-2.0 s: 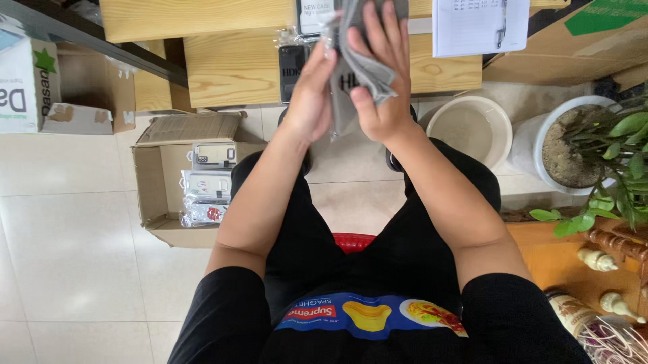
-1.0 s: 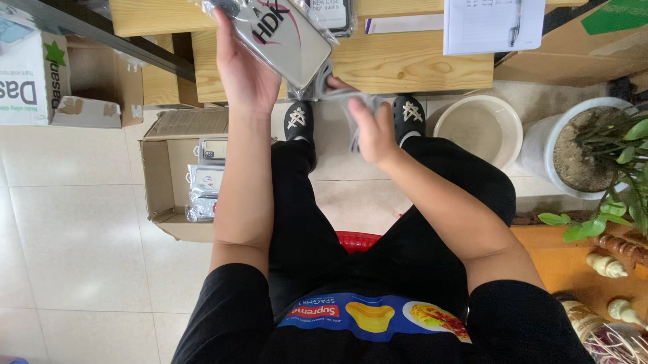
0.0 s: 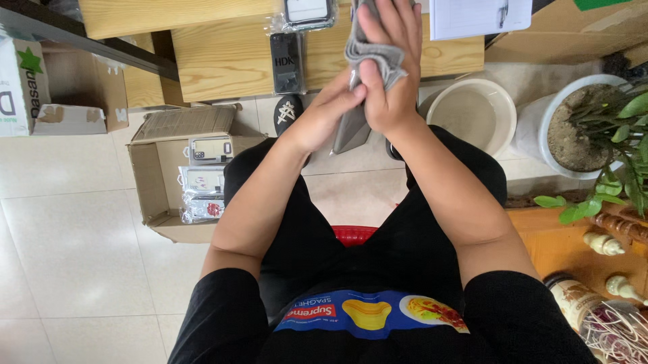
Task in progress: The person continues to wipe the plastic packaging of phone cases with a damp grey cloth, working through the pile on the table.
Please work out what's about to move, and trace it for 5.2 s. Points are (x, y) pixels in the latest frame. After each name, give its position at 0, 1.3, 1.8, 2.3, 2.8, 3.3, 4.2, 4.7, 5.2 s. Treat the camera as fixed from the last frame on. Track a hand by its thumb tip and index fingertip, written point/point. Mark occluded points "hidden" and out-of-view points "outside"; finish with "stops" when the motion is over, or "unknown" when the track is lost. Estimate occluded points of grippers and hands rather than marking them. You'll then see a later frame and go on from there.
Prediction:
clear phone case in HDK plastic sleeve: (354, 111) (378, 76) (323, 16) (357, 81) (325, 39) (348, 63) (333, 20) outside (354, 6)
folded grey cloth: (373, 49) (403, 24) (334, 70) (380, 21) (363, 38) (386, 18) (383, 67) (396, 54) (394, 59)
left hand: (366, 90)/(385, 65) (375, 79)/(372, 39) (307, 41)/(341, 20) (366, 102)/(377, 49) (313, 36)/(316, 1) (343, 61)/(349, 22) (304, 56)/(266, 15) unknown
right hand: (371, 68)/(360, 18) (441, 23)/(410, 2) (325, 119)/(302, 73) (382, 48)/outside (359, 80)/(353, 29) (376, 29)/outside (388, 35)/(374, 24) (413, 19)/(396, 7) (412, 20)/(396, 11)

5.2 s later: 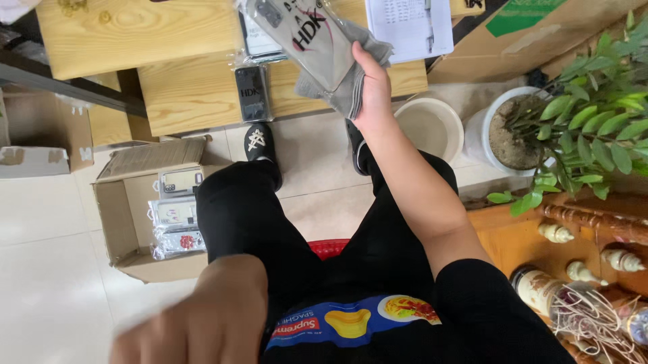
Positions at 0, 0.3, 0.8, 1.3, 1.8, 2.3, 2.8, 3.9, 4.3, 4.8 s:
clear phone case in HDK plastic sleeve: (307, 36) (300, 37) (286, 59) (276, 66) (254, 53) (303, 119) (281, 132) (289, 90) (300, 102) (304, 108)
folded grey cloth: (346, 79) (343, 83) (336, 61) (323, 83) (316, 71) (310, 62) (292, 86) (341, 51) (317, 61) (350, 51)
left hand: (167, 308)/(153, 344) (264, 68)/(257, 62) (292, 79)/(281, 52) (269, 68)/(269, 45) (223, 49)/(228, 23) (299, 90)/(318, 65) (298, 94)/(309, 84) (295, 93)/(285, 38) (319, 105)/(318, 63) (314, 98)/(307, 46)
right hand: (356, 46)/(343, 40) (348, 51)/(335, 41) (347, 77)/(343, 39) (312, 81)/(307, 57) (311, 115)/(300, 73) (298, 92)/(292, 50) (296, 128)/(267, 94) (329, 90)/(323, 54) (314, 84)/(310, 54) (339, 74)/(331, 49)

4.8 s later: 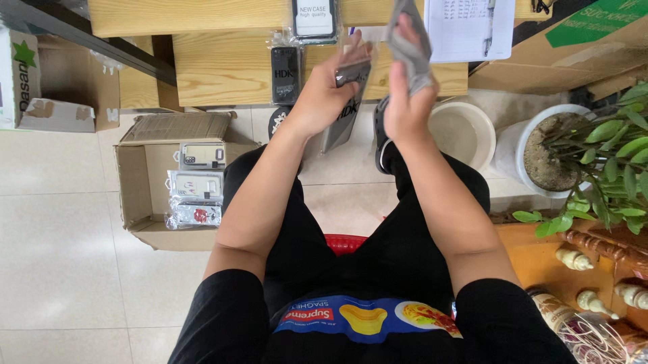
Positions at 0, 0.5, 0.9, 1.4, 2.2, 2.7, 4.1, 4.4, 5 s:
clear phone case in HDK plastic sleeve: (346, 99) (341, 138) (347, 114) (336, 138) (360, 129) (351, 132) (340, 114) (358, 122) (356, 124)
folded grey cloth: (410, 45) (357, 70) (381, 65) (343, 68) (384, 69) (363, 68) (354, 67) (381, 52) (388, 63)
left hand: (358, 91)/(361, 34) (361, 101)/(372, 87) (349, 105)/(357, 42) (351, 90)/(355, 47) (361, 125)/(375, 63) (352, 119)/(359, 88) (335, 99)/(340, 23) (351, 123)/(366, 54) (359, 118)/(368, 83)
right hand: (394, 69)/(389, 40) (351, 107)/(333, 79) (385, 81)/(373, 51) (354, 98)/(337, 64) (398, 46)/(392, 50) (366, 114)/(337, 78) (362, 90)/(351, 46) (373, 61)/(371, 31) (378, 100)/(356, 60)

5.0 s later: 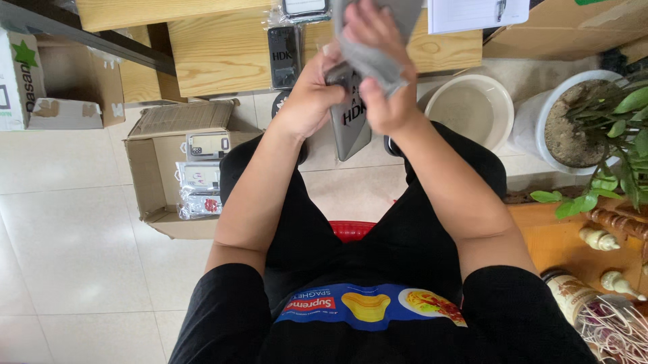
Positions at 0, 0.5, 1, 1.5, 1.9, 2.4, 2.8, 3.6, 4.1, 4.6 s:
clear phone case in HDK plastic sleeve: (350, 109) (337, 146) (332, 116) (332, 83) (309, 96) (305, 83) (281, 11) (349, 28) (343, 34) (276, 5)
folded grey cloth: (377, 40) (345, 67) (367, 53) (388, 28) (322, 49) (335, 39) (311, 71) (387, 37) (393, 22) (310, 60)
left hand: (354, 102)/(360, 64) (352, 108)/(352, 95) (325, 104)/(339, 24) (310, 38)/(327, 23) (255, 23)/(311, 4) (273, 28)/(330, 11) (245, 14)/outside (347, 69)/(354, 25) (333, 52)/(338, 14) (261, 32)/outside
right hand: (367, 83)/(342, 40) (332, 121)/(307, 78) (372, 77)/(358, 39) (376, 70)/(361, 15) (305, 113)/(289, 62) (315, 93)/(302, 47) (300, 123)/(281, 98) (382, 36)/(374, 2) (384, 54)/(370, 3) (303, 121)/(287, 89)

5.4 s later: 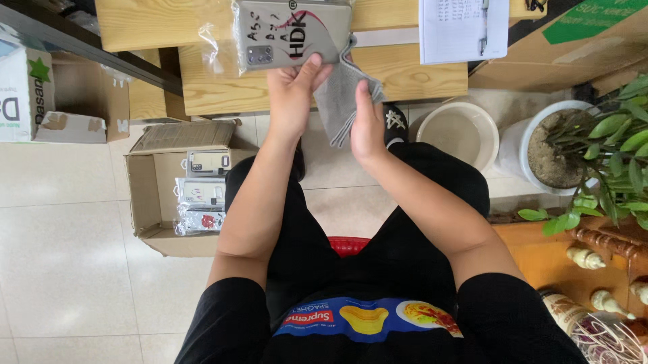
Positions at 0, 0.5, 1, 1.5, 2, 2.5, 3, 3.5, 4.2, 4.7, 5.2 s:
clear phone case in HDK plastic sleeve: (290, 36) (323, 50) (307, 53) (376, 106) (287, 51) (351, 93) (311, 59) (364, 110) (285, 40) (366, 87) (315, 62)
folded grey cloth: (344, 93) (398, 65) (321, 106) (406, 43) (321, 107) (375, 55) (317, 112) (386, 44) (340, 100) (412, 47) (339, 79)
left hand: (321, 66)/(327, 71) (347, 84)/(351, 72) (271, 56)/(331, 34) (371, 118)/(381, 91) (277, 57)/(254, 27) (353, 98)/(352, 64) (277, 52)/(282, 17) (373, 124)/(371, 67) (277, 51)/(236, 3) (354, 103)/(345, 44) (313, 71)/(316, 38)
right hand: (368, 86)/(358, 70) (406, 49)/(396, 36) (300, 157)/(293, 123) (409, 56)/(399, 32) (333, 148)/(322, 105) (371, 79)/(379, 32) (313, 157)/(302, 110) (385, 55)/(389, 15) (360, 100)/(347, 84) (437, 34)/(422, 24) (333, 119)/(330, 76)

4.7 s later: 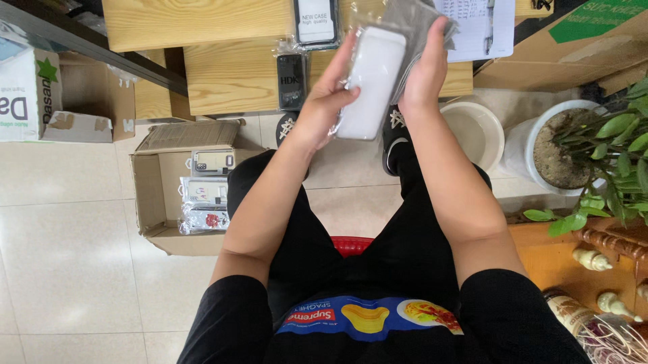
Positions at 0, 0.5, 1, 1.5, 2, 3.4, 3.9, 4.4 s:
clear phone case in HDK plastic sleeve: (371, 81) (319, 55) (362, 79) (327, 42) (375, 114) (368, 114) (354, 124) (339, 135)
folded grey cloth: (417, 40) (344, 72) (412, 52) (325, 82) (392, 42) (381, 56) (344, 89) (355, 80)
left hand: (358, 97)/(350, 37) (318, 64)/(320, 31) (343, 73)/(348, 44) (280, 55)/(318, 29) (369, 101)/(381, 68) (366, 96)/(375, 67) (357, 97)/(353, 107) (354, 100)/(352, 109)
right hand: (443, 27)/(428, 18) (337, 113)/(335, 69) (428, 36)/(423, 30) (317, 125)/(310, 78) (390, 49)/(385, 26) (383, 78)/(375, 30) (339, 129)/(316, 91) (349, 114)/(330, 83)

